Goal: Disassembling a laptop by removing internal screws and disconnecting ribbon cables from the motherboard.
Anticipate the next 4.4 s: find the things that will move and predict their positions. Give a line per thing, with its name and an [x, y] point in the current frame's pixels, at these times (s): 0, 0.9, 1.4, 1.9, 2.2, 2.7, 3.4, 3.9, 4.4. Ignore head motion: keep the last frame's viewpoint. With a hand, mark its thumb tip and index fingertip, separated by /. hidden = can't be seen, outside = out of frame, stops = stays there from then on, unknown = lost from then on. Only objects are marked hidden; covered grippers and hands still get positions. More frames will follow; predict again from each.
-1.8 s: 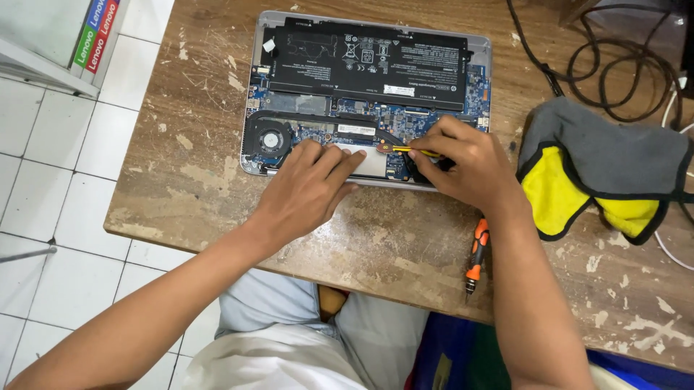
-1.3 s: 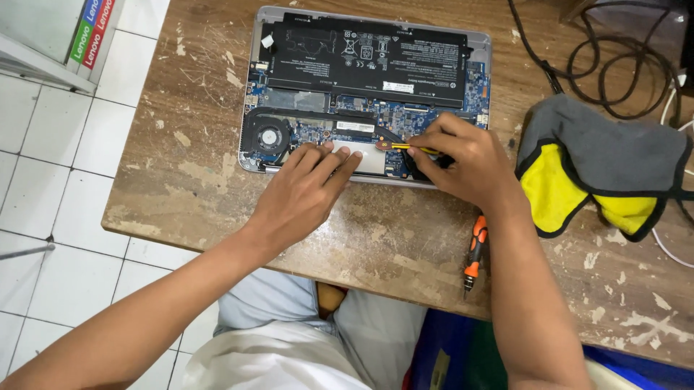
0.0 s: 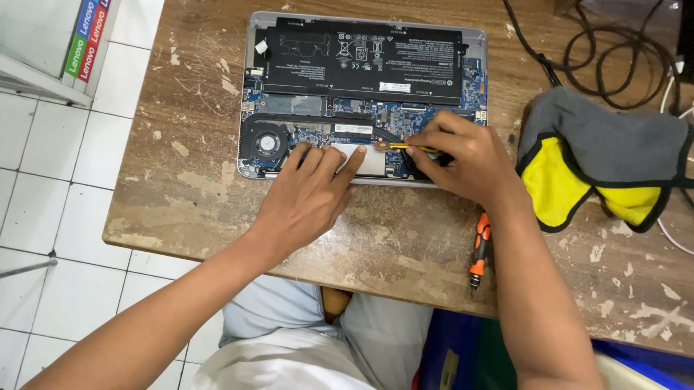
left hand: [356, 185]/[357, 158] [356, 183]/[362, 171] [363, 190]/[361, 155] [357, 183]/[358, 154] [356, 184]/[359, 159] [349, 171]/[332, 157] [353, 172]/[358, 157] [356, 170]/[354, 156] [354, 172]/[358, 160]

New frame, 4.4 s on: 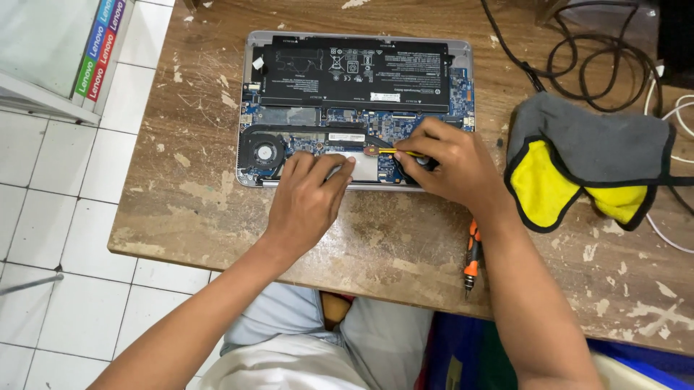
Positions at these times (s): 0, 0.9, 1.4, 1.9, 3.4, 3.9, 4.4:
yellow toothbrush: [409, 153] [412, 152] [412, 151] [412, 151] [464, 145] [451, 147] [463, 154]
left hand: [348, 177]/[352, 166] [351, 152]/[352, 152] [349, 160]/[353, 155] [335, 148]/[345, 144] [361, 185]/[374, 159] [356, 190]/[371, 158] [359, 190]/[372, 158]
right hand: [398, 153]/[397, 153] [401, 151]/[398, 150] [400, 151]/[399, 150] [401, 150]/[400, 151] [450, 151]/[461, 148] [440, 155]/[449, 153] [452, 163]/[462, 157]

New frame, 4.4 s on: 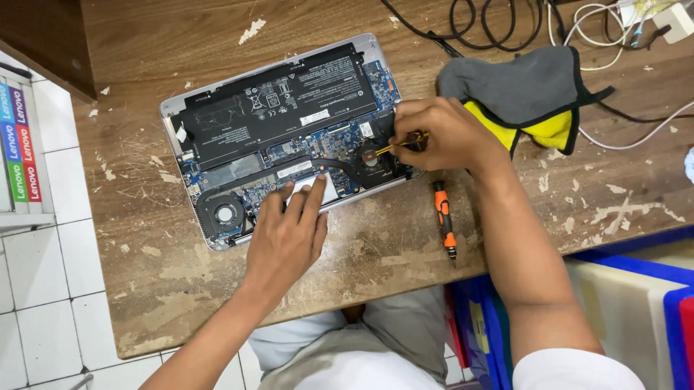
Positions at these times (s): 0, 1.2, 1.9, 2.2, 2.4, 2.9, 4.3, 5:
yellow toothbrush: [403, 143] [403, 143] [403, 142] [404, 144] [408, 138] [422, 130] [382, 165] [393, 161]
opened silver laptop: [287, 140] [287, 140] [287, 140] [287, 140] [287, 140] [294, 138] [264, 171] [264, 173]
left hand: [324, 212]/[323, 180] [308, 208]/[290, 216] [320, 213]/[326, 194] [319, 220]/[337, 205] [343, 205]/[342, 182] [387, 190]/[370, 134] [331, 167]/[346, 146] [342, 158]/[349, 154]
right hand: [397, 155]/[403, 147] [398, 155]/[401, 146] [398, 151]/[401, 150] [398, 153]/[400, 150] [403, 148]/[407, 142] [414, 141]/[420, 138] [381, 173]/[383, 172] [388, 167]/[392, 164]

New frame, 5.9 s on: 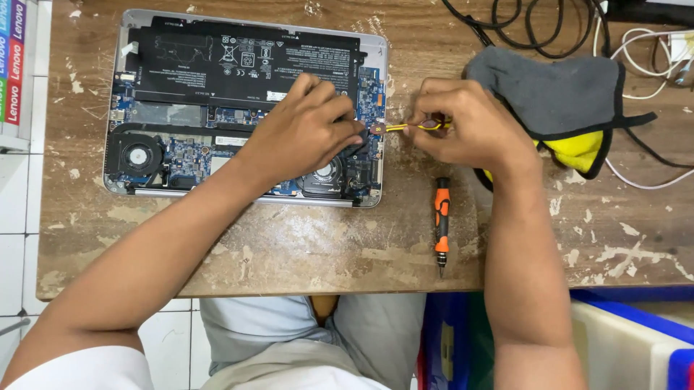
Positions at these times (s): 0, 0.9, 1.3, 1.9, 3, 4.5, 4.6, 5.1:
yellow toothbrush: [416, 127] [390, 141] [386, 137] [389, 133] [403, 141] [415, 88] [414, 89] [403, 120]
left hand: [362, 137]/[349, 134] [335, 86]/[339, 97] [332, 87]/[336, 94] [346, 102]/[342, 106] [352, 114]/[352, 112] [363, 146]/[362, 132] [364, 148]/[360, 134] [340, 133]/[341, 127]
right hand: [411, 132]/[416, 129] [386, 148]/[385, 148] [379, 149]/[382, 145] [383, 140]/[384, 138] [400, 149]/[399, 147] [402, 84]/[409, 93] [399, 84]/[408, 91] [373, 137]/[376, 124]

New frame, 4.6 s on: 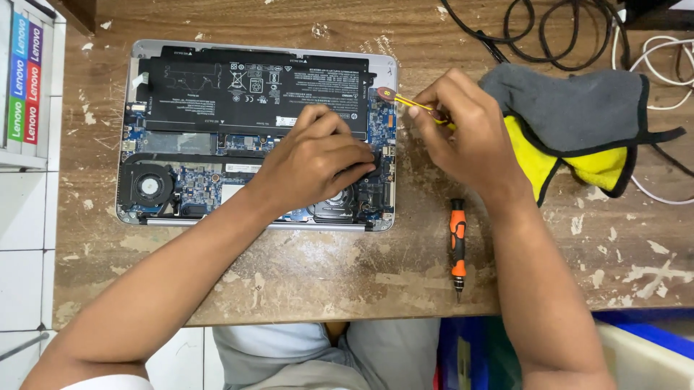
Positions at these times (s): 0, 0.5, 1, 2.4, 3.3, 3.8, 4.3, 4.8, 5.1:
yellow toothbrush: [427, 112] [417, 143] [406, 149] [404, 150] [410, 144] [432, 138] [415, 158] stops
left hand: [376, 171]/[372, 157] [352, 157]/[352, 151] [355, 163]/[350, 153] [356, 164]/[352, 159] [357, 164]/[356, 160] [362, 166]/[358, 158] [369, 169]/[362, 153] [357, 166]/[357, 158] [354, 163]/[357, 160]
right hand: [412, 107]/[422, 114] [386, 160]/[388, 148] [375, 168]/[372, 156] [373, 169]/[371, 162] [379, 165]/[379, 157] [414, 111]/[403, 106] [398, 129]/[417, 105] [424, 180]/[451, 171] [438, 219]/[460, 193]

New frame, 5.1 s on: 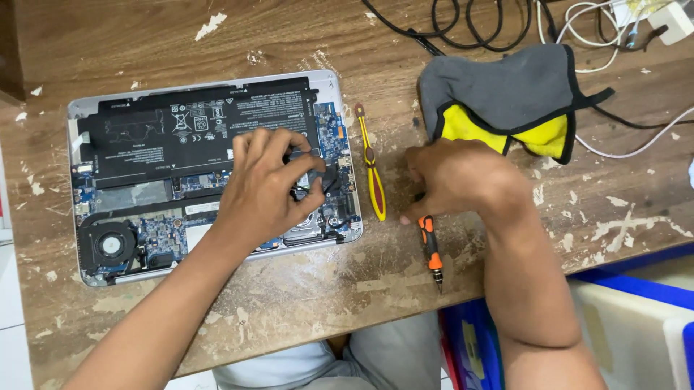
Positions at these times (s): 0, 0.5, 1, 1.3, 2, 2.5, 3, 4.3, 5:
orange and black screwdriver: [429, 238] [403, 180] [396, 166] [383, 142] [363, 128] [360, 104] [360, 94] stops
left hand: [316, 180]/[318, 176] [317, 180]/[319, 174] [321, 180]/[318, 179] [320, 182]/[317, 177] [309, 181]/[325, 156] [309, 190]/[331, 157] [325, 201]/[331, 156] [319, 205]/[332, 152] [322, 215]/[335, 163]
right hand: [408, 217]/[425, 188] [396, 149]/[397, 132] [387, 156]/[387, 121] [379, 127]/[371, 100] [357, 125]/[354, 77] [357, 116]/[369, 46] [351, 115]/[372, 39] [351, 117]/[374, 53] [357, 112]/[373, 55]

